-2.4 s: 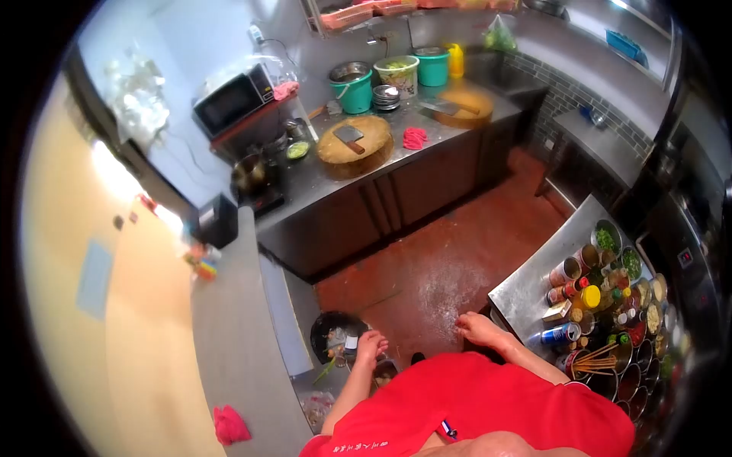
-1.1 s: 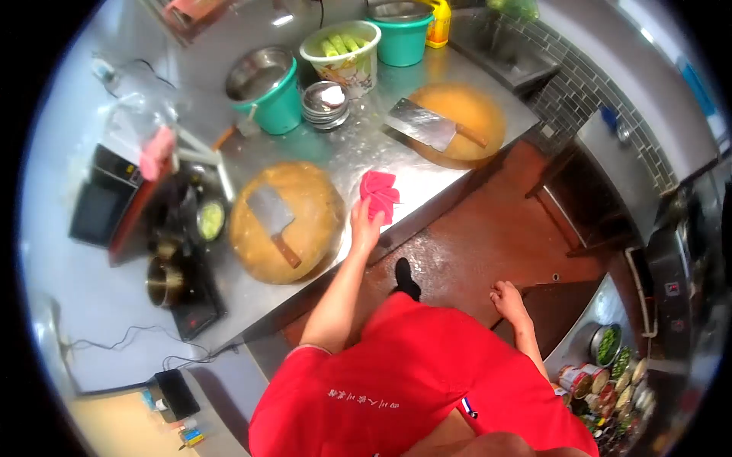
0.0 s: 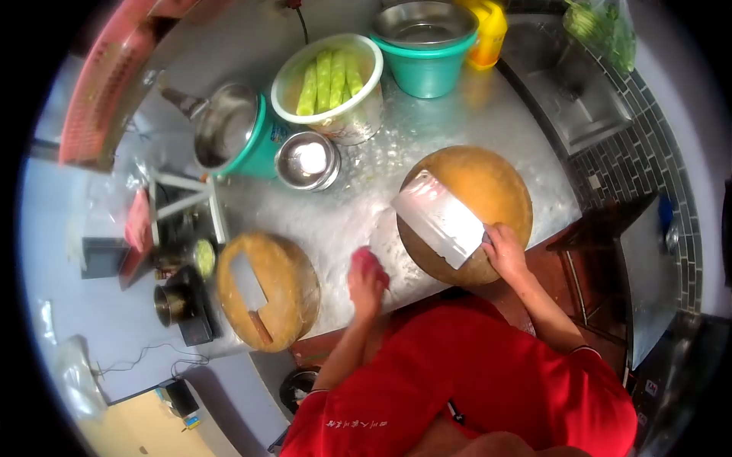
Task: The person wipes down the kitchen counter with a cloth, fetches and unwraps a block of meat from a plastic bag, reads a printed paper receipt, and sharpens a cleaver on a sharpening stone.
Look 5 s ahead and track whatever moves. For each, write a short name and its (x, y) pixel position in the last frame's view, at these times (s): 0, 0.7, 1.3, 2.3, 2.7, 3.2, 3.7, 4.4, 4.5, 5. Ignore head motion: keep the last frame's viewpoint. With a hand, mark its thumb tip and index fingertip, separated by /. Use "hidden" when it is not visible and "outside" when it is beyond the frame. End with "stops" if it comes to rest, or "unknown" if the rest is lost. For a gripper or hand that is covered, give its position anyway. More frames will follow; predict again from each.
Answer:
pink-red wiping cloth: (368, 267) (411, 102) (307, 173) (311, 181) (249, 217) (353, 174) (470, 91) (355, 194) (352, 246) (301, 321)
wide shiny cleaver with light wooden handle: (441, 221) (458, 206) (460, 210) (458, 210) (455, 210) (468, 210) (473, 202) (477, 206) (472, 209) (473, 211)
left hand: (378, 282)/(374, 267) (425, 129)/(423, 112) (364, 179)/(347, 166) (379, 187)/(375, 173) (305, 205)/(298, 197) (390, 205)/(389, 187) (476, 124)/(484, 111) (375, 224)/(370, 215) (381, 258)/(374, 247) (347, 320)/(340, 314)
right hand: (486, 245)/(487, 226) (504, 240)/(509, 221) (505, 245)/(511, 224) (503, 244)/(510, 224) (502, 241)/(509, 223) (511, 249)/(518, 232) stops

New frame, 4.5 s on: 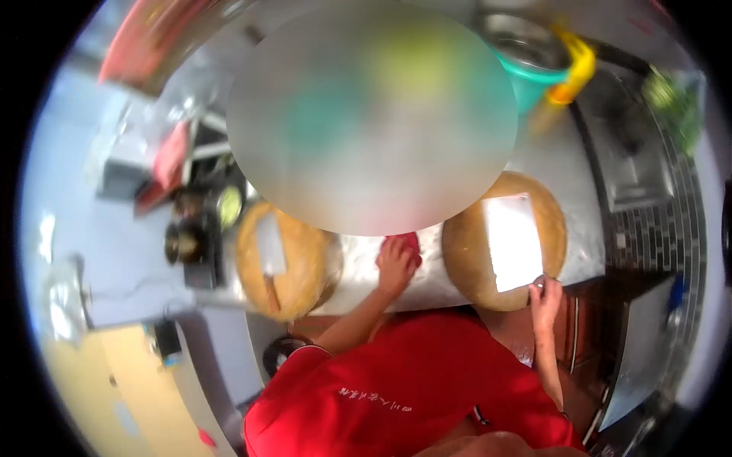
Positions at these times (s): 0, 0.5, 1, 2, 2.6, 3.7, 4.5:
pink-red wiping cloth: (403, 248) (347, 292) (375, 291) (298, 364) (246, 287) (290, 285) (265, 209)
cleaver with dark riveted wooden handle: (270, 255) (270, 255) (270, 255) (270, 255) (292, 259) (376, 271) (374, 279)
round wooden chopping block: (285, 259) (285, 259) (285, 259) (285, 259) (292, 254) (319, 263) (319, 263)
left hand: (413, 262)/(410, 250) (361, 311)/(356, 303) (385, 309)/(386, 307) (299, 371)/(297, 369) (240, 279)/(235, 272) (309, 291)/(307, 280) (271, 223)/(273, 215)
right hand: (533, 286)/(544, 275) (535, 286)/(543, 278) (537, 289)/(544, 278) (270, 324)/(262, 310) (313, 317)/(298, 303) (413, 318)/(405, 303) (402, 336)/(397, 318)

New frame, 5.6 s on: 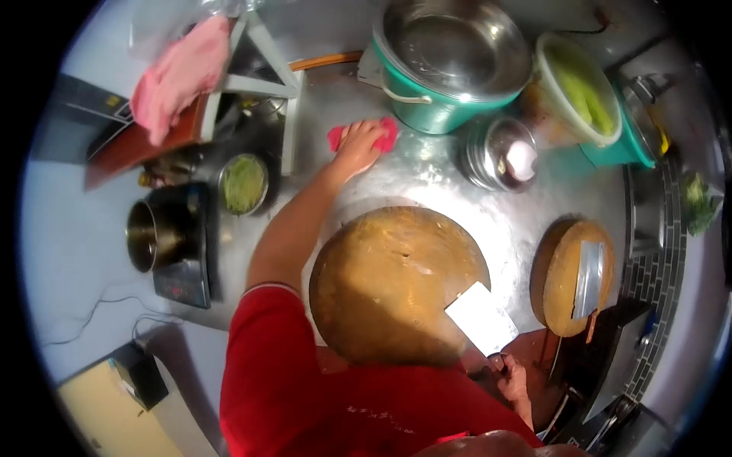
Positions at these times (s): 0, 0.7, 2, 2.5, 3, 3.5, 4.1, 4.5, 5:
pink-red wiping cloth: (365, 136) (410, 162) (319, 306) (454, 255) (316, 301) (315, 212) (273, 239) (258, 253) (239, 218)
cleaver with dark riveted wooden handle: (483, 322) (479, 320) (480, 318) (500, 343) (477, 329) (459, 338) (455, 338) (454, 340) (446, 342)
left hand: (376, 151)/(385, 136) (411, 180)/(427, 175) (292, 303)/(305, 305) (470, 288)/(484, 283) (313, 298)/(322, 296) (325, 226)/(340, 216) (274, 237)/(278, 221) (264, 253)/(265, 238) (236, 215)/(234, 202)
right hand: (494, 370)/(500, 361) (495, 369)/(498, 357) (498, 368)/(501, 357) (492, 395)/(495, 393) (482, 382)/(484, 377) (467, 391)/(470, 386) (464, 390)/(468, 388) (445, 395)/(448, 390) (425, 393)/(432, 393)

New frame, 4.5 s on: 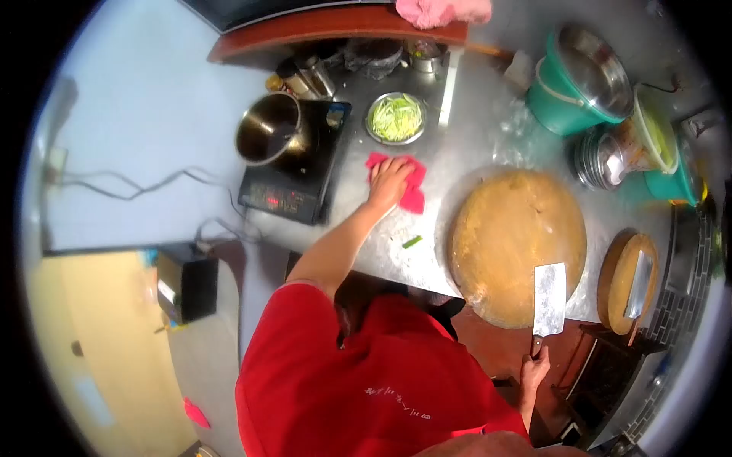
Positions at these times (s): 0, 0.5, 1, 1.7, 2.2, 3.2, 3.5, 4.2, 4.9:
pink-red wiping cloth: (399, 181) (383, 145) (437, 129) (374, 160) (390, 201) (356, 253) (305, 334) (289, 360) (335, 330)
cleaver with dark riveted wooden handle: (549, 303) (547, 301) (547, 301) (547, 303) (444, 278) (388, 264) (363, 298) (311, 368) (398, 315)
left hand: (404, 183)/(413, 168) (382, 142)/(383, 129) (435, 126)/(439, 112) (374, 168)/(376, 157) (393, 214)/(399, 205) (351, 256)/(346, 242) (303, 333)/(295, 324) (294, 365)/(284, 360) (334, 327)/(328, 319)
right hand: (530, 357)/(534, 352) (517, 351)/(523, 351) (519, 352)/(525, 352) (520, 346)/(525, 348) (435, 326)/(443, 325) (396, 316)/(402, 312) (388, 341)/(388, 335) (306, 388)/(307, 384) (404, 382)/(410, 377)

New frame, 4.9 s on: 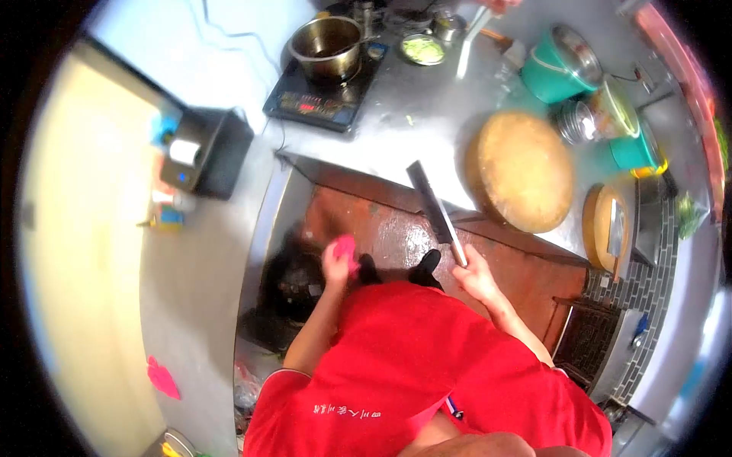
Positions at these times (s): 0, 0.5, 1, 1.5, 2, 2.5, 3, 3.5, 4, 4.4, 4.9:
pink-red wiping cloth: (345, 254) (423, 108) (402, 162) (380, 222) (429, 126) (469, 194) (528, 128) (575, 189) (523, 270) (565, 292) (534, 286)
cleaver with dark riveted wooden handle: (433, 209) (545, 230) (536, 179) (532, 177) (523, 139) (522, 166) (544, 270) (540, 333) (548, 339) (553, 305) (524, 319)
round wooden chopping block: (523, 171) (523, 171) (523, 171) (520, 172) (513, 152) stops
left hand: (344, 250)/(339, 240) (430, 119)/(432, 108) (355, 288)/(351, 278) (380, 228)/(379, 219) (425, 136)/(429, 124) (461, 193)/(468, 185) (528, 137)/(528, 128) (574, 189)/(575, 179) (522, 269)/(526, 265) (561, 299)/(562, 289) (538, 290)/(537, 286)
right hand: (453, 267)/(457, 262) (545, 281)/(547, 275) (553, 224)/(559, 219) (577, 206)/(562, 207) (534, 167)/(546, 156) (526, 204)/(530, 191) (533, 300)/(544, 290) (525, 353)/(535, 349) (534, 359)/(539, 355) (546, 324)/(541, 322) (502, 343)/(513, 333)

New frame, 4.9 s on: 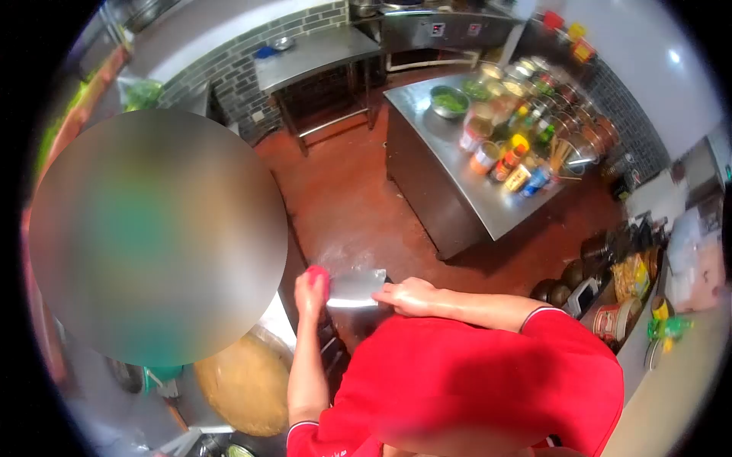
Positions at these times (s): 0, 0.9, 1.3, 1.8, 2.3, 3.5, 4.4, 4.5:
pink-red wiping cloth: (318, 281) (289, 235) (307, 278) (328, 336) (316, 417) hidden hidden hidden
cleaver with dark riveted wooden handle: (356, 289) (333, 249) (336, 251) (378, 230) (285, 319) (250, 373) hidden hidden
left hand: (318, 276)/(315, 274) (271, 235)/(276, 216) (292, 248)/(309, 226) (308, 344)/(304, 318) (308, 414)/(303, 410) (384, 330)/(382, 326) (551, 243)/(546, 242) (568, 234)/(563, 234)
right hand: (395, 306)/(378, 299) (399, 308)/(370, 281) (415, 291)/(402, 285) (396, 265)/(394, 251) (324, 334)/(303, 318) (475, 312)/(475, 314) (516, 323)/(515, 323) (525, 329)/(521, 335)

